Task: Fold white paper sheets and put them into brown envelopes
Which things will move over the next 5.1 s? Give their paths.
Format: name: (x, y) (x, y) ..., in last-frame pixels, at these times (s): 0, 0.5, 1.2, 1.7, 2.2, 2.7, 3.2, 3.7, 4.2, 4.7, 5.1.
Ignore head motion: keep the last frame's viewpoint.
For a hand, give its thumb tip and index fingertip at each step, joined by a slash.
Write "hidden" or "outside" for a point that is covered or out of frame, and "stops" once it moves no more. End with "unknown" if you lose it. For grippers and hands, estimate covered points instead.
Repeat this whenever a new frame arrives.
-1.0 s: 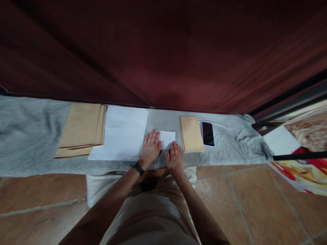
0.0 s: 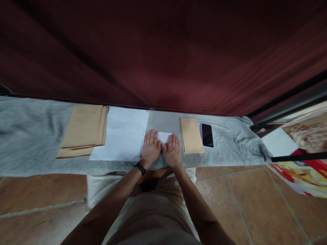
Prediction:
folded white paper sheet: (162, 141) (162, 141) (163, 141) (161, 142) (159, 143) (159, 145) (159, 147) (160, 144) stops
left hand: (159, 143)/(156, 133) (155, 143)/(153, 134) (153, 142)/(155, 139) (153, 144)/(153, 143) (150, 147)/(149, 146) (150, 140)/(150, 142) (149, 139)/(150, 142) (154, 139)/(156, 132) (167, 148)/(165, 138) (164, 150)/(160, 139) (159, 151)/(162, 140)
right hand: (163, 145)/(171, 136) (165, 149)/(172, 140) (165, 150)/(174, 141) (167, 154)/(175, 144) (174, 150)/(173, 144) (172, 148)/(170, 149) (173, 143)/(171, 147) (173, 140)/(171, 141) (172, 141)/(172, 143) (173, 141)/(173, 140) (159, 147)/(160, 139)

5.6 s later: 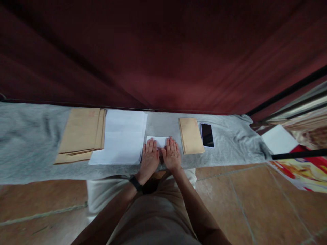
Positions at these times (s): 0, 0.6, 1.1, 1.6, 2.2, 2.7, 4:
left hand: (157, 151)/(157, 141) (152, 153)/(154, 142) (160, 162)/(163, 149) (158, 163)/(155, 151) (158, 151)/(157, 141) (152, 146)/(148, 137) (153, 146)/(151, 134)
right hand: (163, 149)/(168, 139) (167, 152)/(172, 142) (159, 160)/(160, 148) (166, 161)/(169, 150) (163, 148)/(165, 139) (164, 149)/(168, 139) (173, 150)/(173, 151)

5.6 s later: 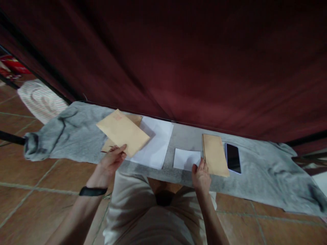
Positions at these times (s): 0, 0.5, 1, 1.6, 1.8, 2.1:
brown envelope: (123, 133) (162, 153) (167, 154) (170, 170) stops
left hand: (127, 147)/(120, 148) (165, 166)/(158, 165) (172, 177)/(170, 183) (165, 180)/(176, 163) (165, 177)/(175, 160) (165, 177)/(175, 160)
right hand: (196, 165)/(201, 159) (180, 161)/(176, 158) (179, 166)/(176, 164) (183, 180)/(179, 179) (184, 176)/(182, 173) (186, 175)/(184, 171)

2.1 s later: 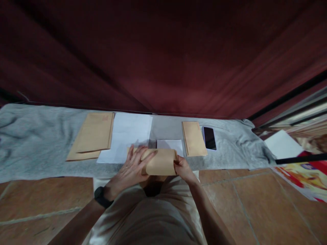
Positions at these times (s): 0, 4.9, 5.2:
brown envelope: (152, 161) (146, 159) (141, 152)
left hand: (148, 171)/(155, 153) (142, 165)/(157, 154) (141, 159)/(149, 143)

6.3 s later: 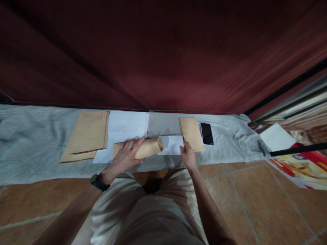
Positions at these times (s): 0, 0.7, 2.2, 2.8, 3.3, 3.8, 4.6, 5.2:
brown envelope: (138, 149) (137, 149) (144, 152) (150, 146) (157, 139) (161, 134) (164, 136) (164, 137)
left hand: (141, 157)/(143, 138) (141, 158)/(143, 138) (146, 162)/(150, 143) (144, 161)/(143, 149) (160, 147)/(156, 147) (161, 143)/(158, 140) (161, 141)/(160, 134) (169, 134)/(170, 126)
right hand: (181, 147)/(181, 147) (187, 147)/(185, 150) (163, 148)/(163, 155) (169, 147)/(168, 153) (174, 148)/(173, 153) (173, 148)/(171, 151) (177, 150)/(173, 145) (171, 154)/(168, 146)

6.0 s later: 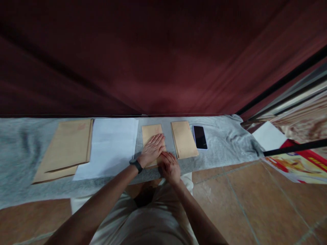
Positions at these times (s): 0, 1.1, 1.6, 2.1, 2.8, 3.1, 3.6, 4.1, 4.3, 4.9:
left hand: (163, 147)/(165, 138) (161, 142)/(164, 134) (161, 149)/(164, 140) (158, 168)/(162, 157) (153, 172)/(157, 166) (152, 171)/(157, 166) (153, 168)/(156, 167) (153, 166)/(156, 164) (153, 165)/(155, 164) (150, 170)/(156, 164)
right hand: (163, 164)/(159, 155) (165, 162)/(160, 160) (165, 163)/(160, 160) (167, 161)/(161, 159) (150, 147)/(147, 140) (151, 143)/(149, 135) (156, 141)/(153, 136) (164, 166)/(160, 163) (164, 162)/(161, 161) (154, 177)/(151, 167)

